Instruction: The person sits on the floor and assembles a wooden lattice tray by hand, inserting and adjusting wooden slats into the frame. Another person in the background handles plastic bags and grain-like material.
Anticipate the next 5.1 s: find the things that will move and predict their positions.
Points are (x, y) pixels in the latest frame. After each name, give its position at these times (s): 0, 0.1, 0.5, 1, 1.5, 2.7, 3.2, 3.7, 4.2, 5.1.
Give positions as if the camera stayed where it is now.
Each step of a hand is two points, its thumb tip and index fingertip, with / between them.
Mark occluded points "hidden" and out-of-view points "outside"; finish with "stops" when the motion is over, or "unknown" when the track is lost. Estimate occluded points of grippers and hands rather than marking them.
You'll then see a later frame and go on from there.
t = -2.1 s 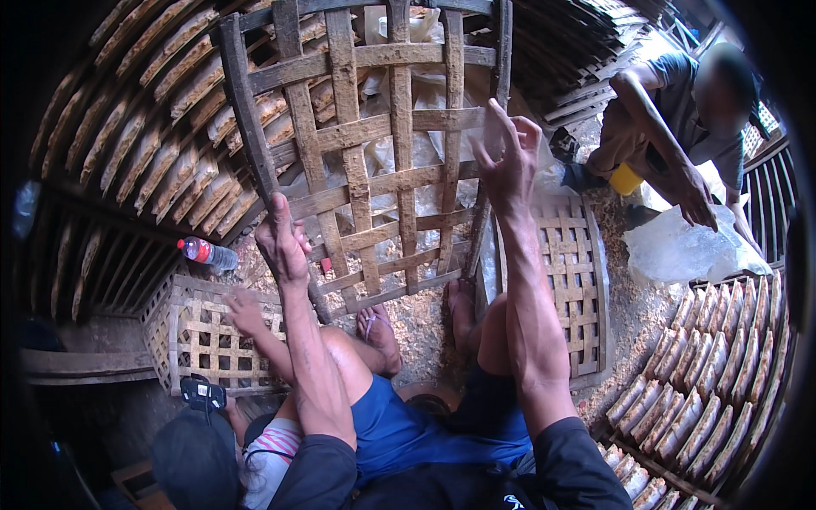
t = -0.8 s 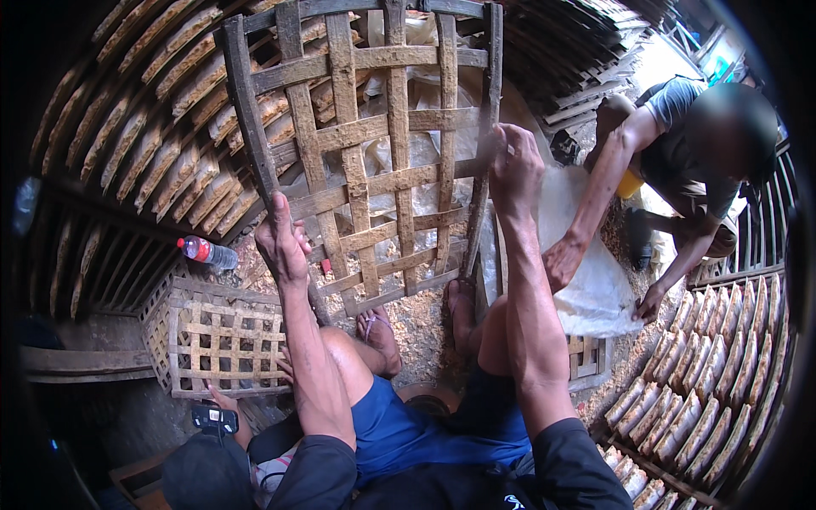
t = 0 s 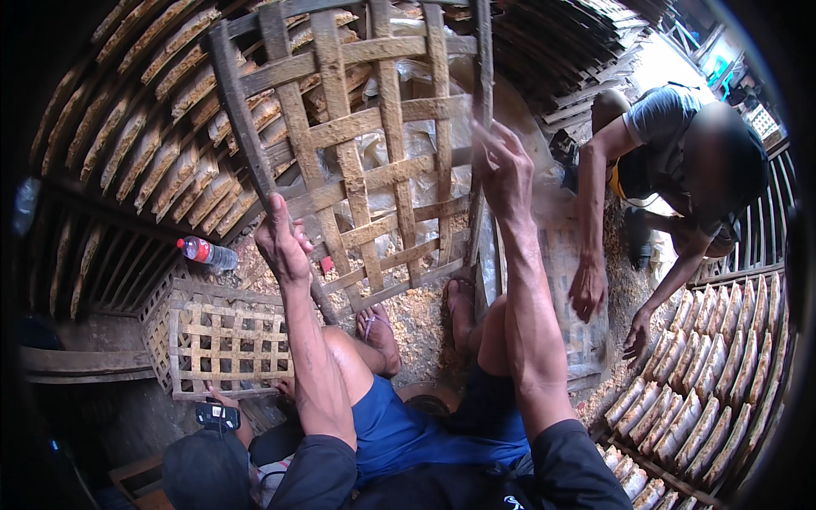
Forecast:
woven bamboo lattice tray: (367, 149) (339, 152) (359, 148) (358, 150) (357, 150) (362, 153) (373, 157) (373, 156) (379, 156) (346, 160)
left hand: (266, 198)/(289, 226) (254, 202)/(277, 231) (258, 199)/(281, 226) (261, 199)/(284, 223) (262, 199)/(284, 222) (264, 201)/(288, 225) (273, 200)/(294, 231) (274, 199)/(293, 228) (283, 204)/(300, 230) (246, 203)/(274, 216)
right hand: (471, 146)/(471, 128) (462, 150)/(460, 137) (468, 151)/(467, 119) (468, 150)/(462, 135) (463, 150)/(459, 137) (464, 152)/(462, 138) (484, 140)/(488, 132) (472, 140)/(480, 135) (482, 129)/(488, 128) (469, 160)/(477, 136)

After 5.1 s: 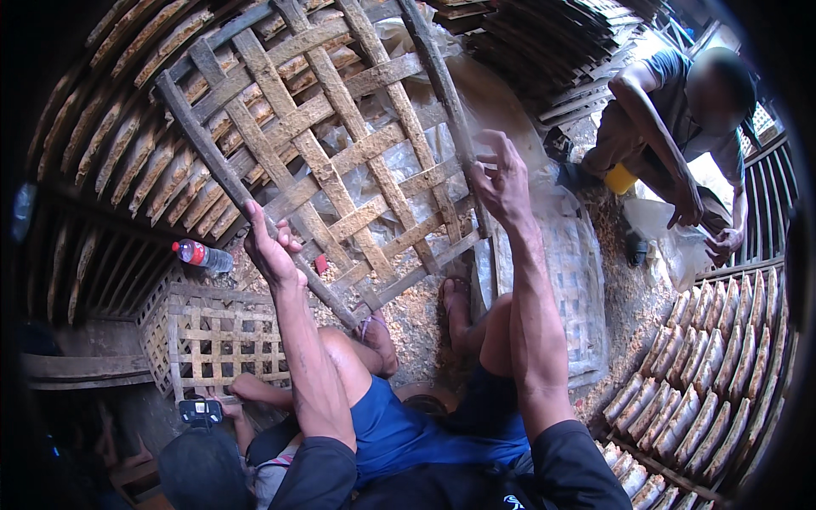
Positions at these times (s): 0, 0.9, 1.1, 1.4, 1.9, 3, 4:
left hand: (245, 202)/(273, 215) (243, 203)/(264, 206) (240, 204)/(261, 208) (243, 203)/(259, 203) (248, 200)/(269, 200) (259, 194)/(284, 203) (256, 197)/(279, 202)
right hand: (470, 159)/(478, 135) (475, 146)/(473, 133) (467, 155)/(464, 142) (459, 154)/(459, 143) (452, 137)/(456, 134) (457, 138)/(469, 129) (457, 157)/(458, 148)

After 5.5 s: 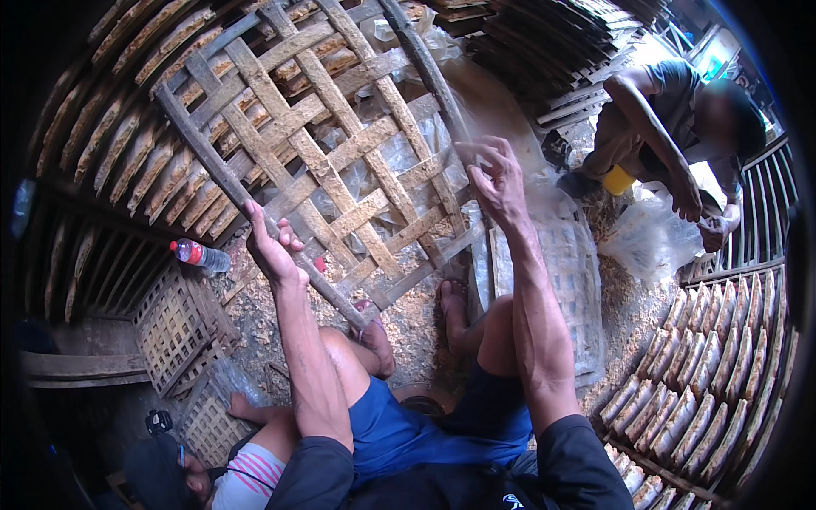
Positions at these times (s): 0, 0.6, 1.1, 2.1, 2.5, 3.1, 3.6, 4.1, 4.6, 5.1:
woven bamboo lattice tray: (337, 158) (332, 159) (330, 158) (331, 157) (329, 157) (328, 156) (319, 158) stops
left hand: (245, 204)/(269, 207) (239, 205)/(254, 205) (238, 207)/(253, 204) (241, 205)/(260, 206) (237, 205)/(259, 205) (238, 204)/(250, 202) (233, 208)/(246, 205) (235, 210)/(249, 207) (228, 211)/(242, 211) (229, 212)/(241, 210)
right hand: (471, 167)/(464, 152) (467, 162)/(475, 159) (481, 178)/(473, 153) (462, 151)/(474, 161) (449, 177)/(467, 152) (471, 181)/(463, 156) (467, 178)/(468, 161) (469, 182)/(466, 154) (465, 175)/(465, 155) (470, 181)/(464, 152)

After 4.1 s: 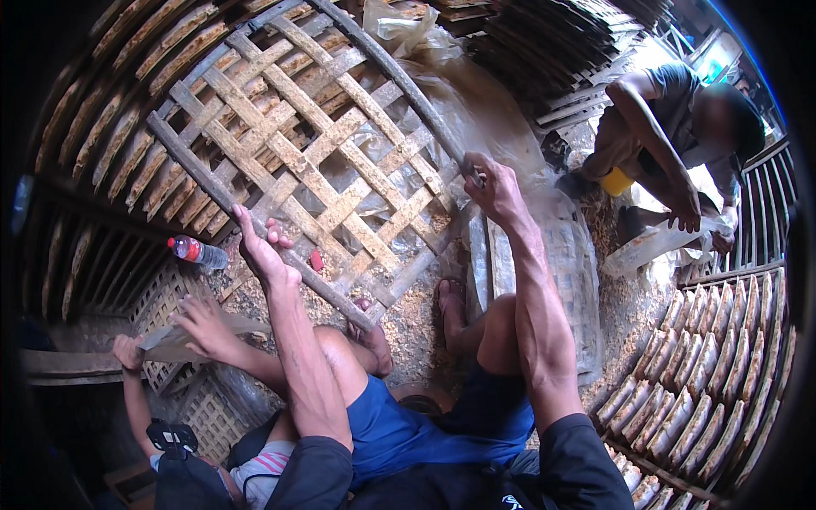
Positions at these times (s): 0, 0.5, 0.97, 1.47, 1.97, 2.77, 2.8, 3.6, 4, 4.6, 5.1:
woven bamboo lattice tray: (321, 156) (317, 155) (316, 154) (319, 150) (317, 149) (317, 153) (312, 151) (294, 154) (285, 155) (259, 159) (325, 149)
left hand: (235, 208)/(249, 206) (228, 209)/(241, 209) (229, 210)/(241, 208) (223, 214)/(232, 213) (221, 217)/(233, 216) (222, 219)/(235, 215) (221, 218)/(233, 215) (211, 230)/(249, 231) (203, 237)/(241, 232) (212, 237)/(232, 226) (240, 212)/(260, 202)
right hand: (469, 183)/(466, 155) (466, 176)/(466, 156) (470, 182)/(465, 153) (493, 188)/(489, 166) (483, 187)/(484, 164) (474, 179)/(477, 164) (478, 179)/(478, 162) (361, 275)/(341, 266) (386, 268)/(377, 258) (382, 291)/(386, 287) (463, 137)/(486, 119)

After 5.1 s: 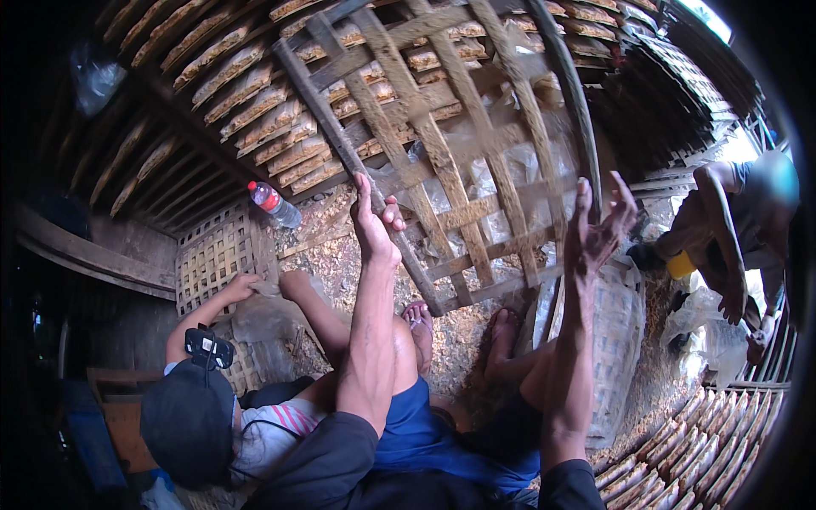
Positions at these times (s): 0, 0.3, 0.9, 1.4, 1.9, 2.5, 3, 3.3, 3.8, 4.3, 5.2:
woven bamboo lattice tray: (459, 150) (493, 150) (449, 174) (490, 172) (492, 175) (481, 162) (462, 152) (465, 152) (468, 152) (471, 152) (492, 166)
left hand: (356, 178)/(373, 176) (398, 170)/(400, 174) (402, 179)/(408, 171) (386, 176)/(449, 175) (395, 178)/(453, 179) (381, 179)/(438, 170) (363, 181)/(412, 154) (373, 181)/(406, 154) (381, 183)/(417, 156) (374, 185)/(437, 164) (401, 189)/(443, 179)
right hand: (581, 184)/(604, 173) (598, 192)/(594, 209) (441, 263)/(448, 230) (442, 246)/(443, 220) (443, 256)/(437, 239) (445, 269)/(438, 259) (441, 260)/(437, 250) (436, 250)/(437, 241) (432, 239)/(434, 230) (443, 237)/(447, 225) (454, 224)/(449, 211)

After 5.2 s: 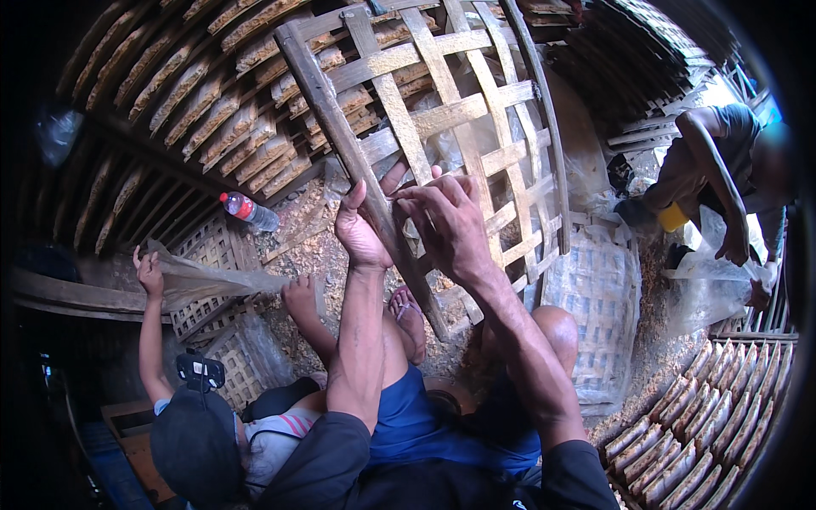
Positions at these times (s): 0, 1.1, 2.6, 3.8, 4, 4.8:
woven bamboo lattice tray: (446, 140) (389, 141) (382, 135) (394, 140) (395, 139) (408, 136)
left hand: (352, 181)/(400, 162) (289, 185)/(308, 151) (276, 194)/(290, 157) (303, 184)/(323, 150) (303, 184)/(324, 149) (315, 186)/(337, 145)
right hand: (413, 208)/(405, 195) (433, 268)/(430, 262) (428, 248)/(429, 244) (410, 247)/(405, 245) (428, 296)/(415, 294) (395, 238)/(394, 228)

